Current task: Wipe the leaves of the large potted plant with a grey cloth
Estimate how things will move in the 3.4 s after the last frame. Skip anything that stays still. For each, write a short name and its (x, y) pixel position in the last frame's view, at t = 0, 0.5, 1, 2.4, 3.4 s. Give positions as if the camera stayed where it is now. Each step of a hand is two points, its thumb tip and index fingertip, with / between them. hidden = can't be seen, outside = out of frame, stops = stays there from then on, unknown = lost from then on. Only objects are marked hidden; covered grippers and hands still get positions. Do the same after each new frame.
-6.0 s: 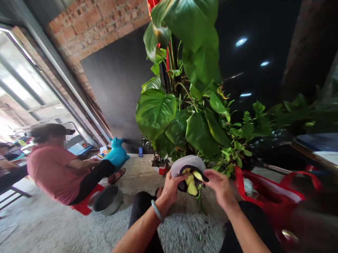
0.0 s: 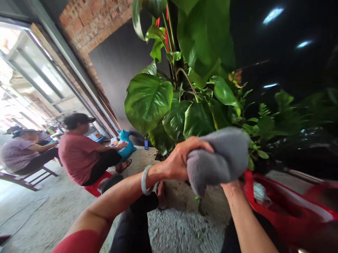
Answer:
grey cloth with yellow underside: (218, 159) (215, 171) (198, 171) (165, 143) (179, 151)
left hand: (209, 177)/(214, 156) (201, 181)/(212, 167) (187, 185)/(194, 170) (161, 154)/(162, 145) (173, 159)/(177, 151)

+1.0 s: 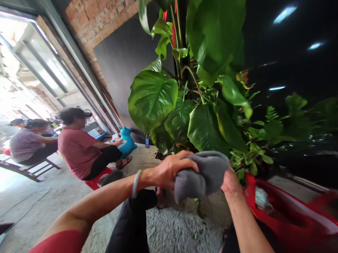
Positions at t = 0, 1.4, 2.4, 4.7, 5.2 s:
grey cloth with yellow underside: (201, 174) (167, 143) (180, 151) hidden (175, 145)
left hand: (188, 188)/(197, 173) (162, 154)/(164, 144) (175, 159)/(179, 151) unknown

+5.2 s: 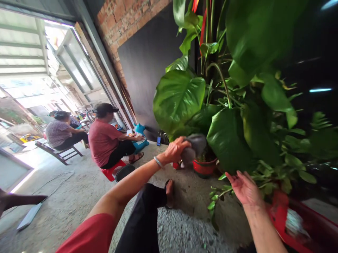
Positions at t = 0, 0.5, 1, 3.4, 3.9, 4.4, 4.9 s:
grey cloth with yellow underside: (193, 147) (218, 155) (257, 163) (267, 177) (248, 218) (243, 212) (245, 228)
left hand: (185, 155)/(190, 148) (204, 171)/(206, 154) (233, 185)/(238, 164) (249, 182)/(261, 171) (230, 213)/(245, 207) (229, 214)/(240, 204) (230, 219)/(247, 218)
right hand: (236, 172)/(243, 174) (238, 171)/(244, 176) (240, 175)/(243, 176) (266, 193)/(275, 195) unknown

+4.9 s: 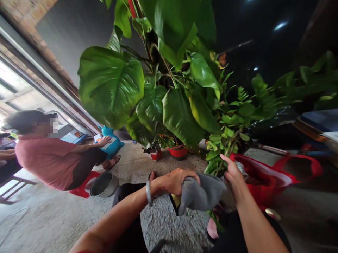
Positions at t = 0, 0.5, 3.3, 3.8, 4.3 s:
grey cloth with yellow underside: (201, 193) (198, 192) (157, 173) (185, 165) (158, 151)
left hand: (190, 191)/(201, 185) (189, 193)/(199, 187) (151, 157)/(159, 152) (181, 162)/(187, 150) (152, 149)/(157, 137)
right hand: (219, 155)/(220, 155) (217, 155)/(219, 154) (184, 207)/(188, 199) (185, 204)/(187, 198) (184, 205)/(185, 200)

